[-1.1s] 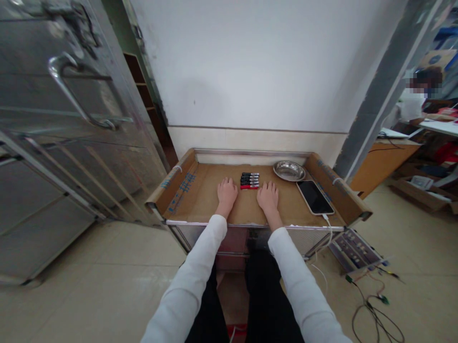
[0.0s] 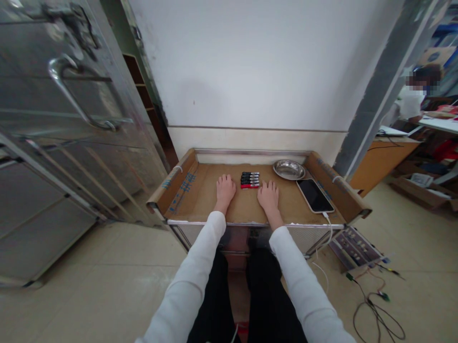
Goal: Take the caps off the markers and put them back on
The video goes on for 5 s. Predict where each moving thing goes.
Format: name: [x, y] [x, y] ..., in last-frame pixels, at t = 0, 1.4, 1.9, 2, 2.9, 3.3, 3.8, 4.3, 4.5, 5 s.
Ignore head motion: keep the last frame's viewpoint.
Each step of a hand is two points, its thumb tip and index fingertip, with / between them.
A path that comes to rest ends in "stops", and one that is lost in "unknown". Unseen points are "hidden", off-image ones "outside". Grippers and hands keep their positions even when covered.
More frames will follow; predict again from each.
left hand: [232, 183]/[231, 181] [247, 189]/[248, 189] [247, 190]/[249, 189] [246, 187]/[247, 186] [248, 187]/[251, 187] [249, 187]/[252, 186] [249, 187]/[252, 186] [248, 187]/[249, 180] [247, 186]/[249, 179] [249, 190]/[249, 187]
right hand: [262, 188]/[265, 183] [257, 190]/[254, 183] [256, 190]/[253, 187] [255, 191]/[253, 189] [254, 186]/[251, 186] [253, 185]/[250, 186] [254, 185]/[251, 185] [251, 189]/[247, 187] [252, 187]/[248, 186] [258, 183]/[255, 182]

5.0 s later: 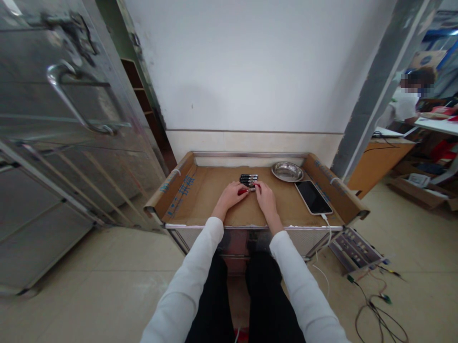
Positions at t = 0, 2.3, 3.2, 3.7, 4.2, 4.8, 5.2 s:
red marker: [249, 190] hidden [226, 182] stops

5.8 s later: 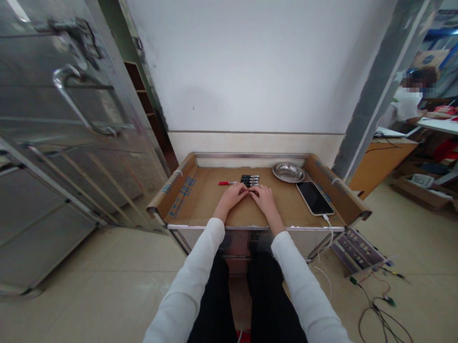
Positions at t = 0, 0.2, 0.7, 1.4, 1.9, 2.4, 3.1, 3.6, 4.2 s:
black marker: [249, 189] [249, 189] [249, 188] [249, 190] [249, 188] [248, 186] [232, 182] [230, 185] [230, 185]
left hand: [248, 192]/[247, 192] [248, 191]/[248, 190] [248, 191]/[249, 187] [248, 193]/[249, 190] [246, 190]/[248, 189] [246, 190]/[248, 188] [233, 184]/[233, 184] [228, 186]/[229, 185] [229, 185]/[230, 184]
right hand: [251, 193]/[249, 191] [252, 192]/[249, 191] [251, 192]/[248, 190] [260, 187]/[259, 187] [259, 189]/[257, 188] [255, 191]/[251, 181] [255, 193]/[255, 175] [255, 193]/[255, 177] [255, 193]/[253, 183]

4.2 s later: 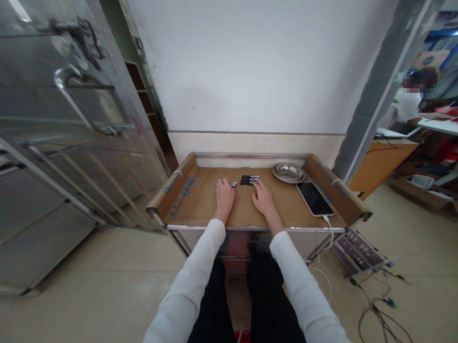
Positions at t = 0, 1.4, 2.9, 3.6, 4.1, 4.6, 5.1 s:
left hand: [229, 186]/[230, 184] [244, 191]/[243, 191] [245, 192]/[245, 192] [247, 192]/[248, 191] stops
right hand: [255, 194]/[253, 183] [255, 193]/[252, 185] [255, 192]/[254, 192] [250, 194]/[248, 193] [254, 190]/[252, 190] [261, 189]/[259, 189] [261, 188]/[258, 188]

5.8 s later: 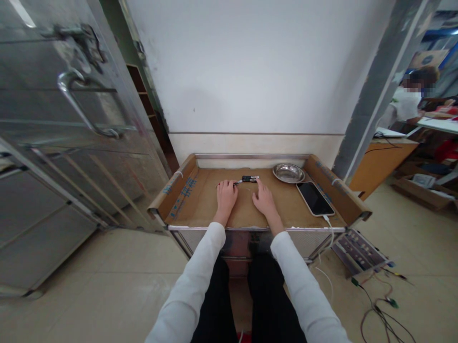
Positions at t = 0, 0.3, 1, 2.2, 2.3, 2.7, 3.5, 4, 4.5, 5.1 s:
black marker: [235, 183] [231, 187] [231, 188] [225, 188] stops
left hand: [235, 187]/[236, 183] [230, 190]/[230, 187] [231, 188]/[231, 187] [248, 187]/[249, 187] [248, 187]/[249, 188] [250, 188]/[250, 188] [249, 188]/[250, 188] [248, 188]/[250, 188] [249, 187]/[251, 187] [250, 187]/[252, 179]
right hand: [256, 194]/[257, 178] [258, 193]/[259, 184] [257, 193]/[258, 188] [257, 188]/[256, 187] [257, 187]/[256, 187] [259, 186]/[257, 186] [258, 186]/[256, 186] [257, 187]/[255, 186] [256, 188]/[254, 185] [259, 185]/[258, 184]

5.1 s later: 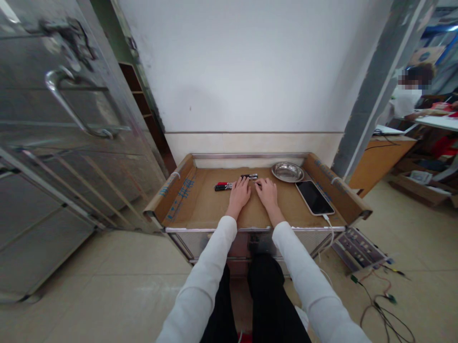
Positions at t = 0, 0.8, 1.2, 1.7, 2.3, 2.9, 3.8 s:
black marker: [250, 179] [253, 184] [253, 184] [250, 184] [246, 183] [235, 183] hidden
left hand: [249, 187]/[250, 179] [250, 187]/[249, 186] [249, 187]/[249, 185] [247, 187]/[248, 184] [246, 186]/[247, 182] [236, 187]/[236, 182] [232, 191]/[225, 187]
right hand: [257, 184]/[257, 184] [261, 184]/[260, 183] [263, 184]/[262, 183] [259, 185]/[255, 181] [256, 190]/[251, 174] stops

